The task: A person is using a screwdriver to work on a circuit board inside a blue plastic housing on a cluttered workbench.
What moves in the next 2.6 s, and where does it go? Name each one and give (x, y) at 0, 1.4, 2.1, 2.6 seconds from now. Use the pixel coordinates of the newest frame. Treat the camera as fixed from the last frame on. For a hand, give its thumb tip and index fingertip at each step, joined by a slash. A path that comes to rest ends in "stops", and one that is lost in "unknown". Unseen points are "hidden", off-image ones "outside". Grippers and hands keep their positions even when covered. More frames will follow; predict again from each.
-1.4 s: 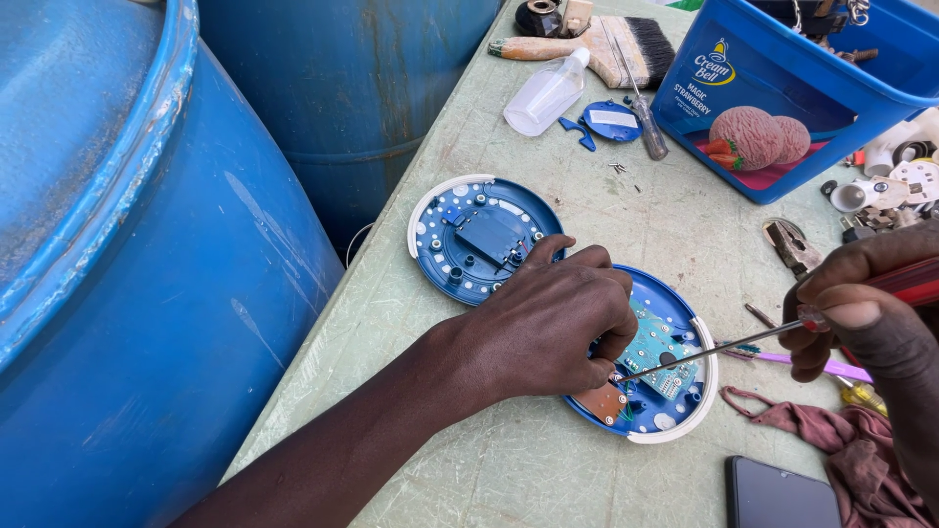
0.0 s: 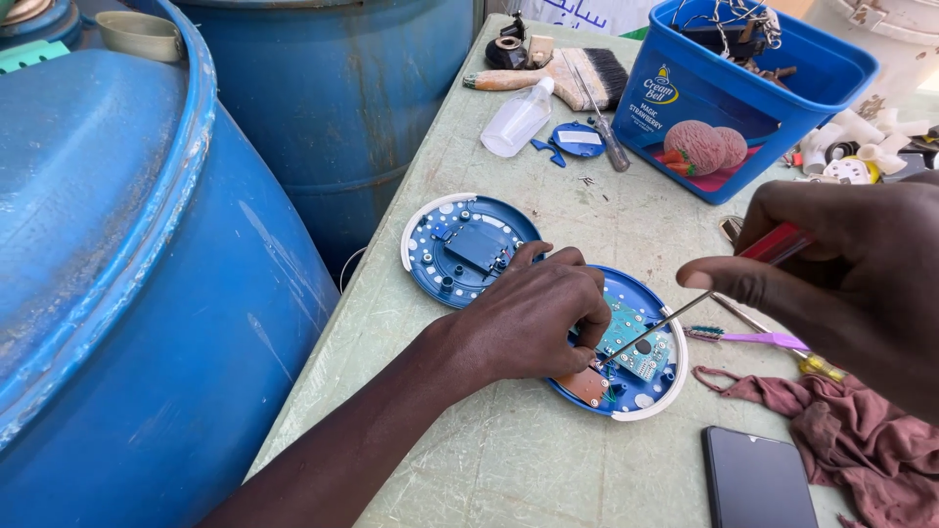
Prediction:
red-handled screwdriver: (719, 285) (705, 295) (690, 297) (698, 290)
right hand: (677, 287)/(771, 295) (690, 300)/(732, 300) (677, 303)/(711, 300) (684, 288)/(717, 295)

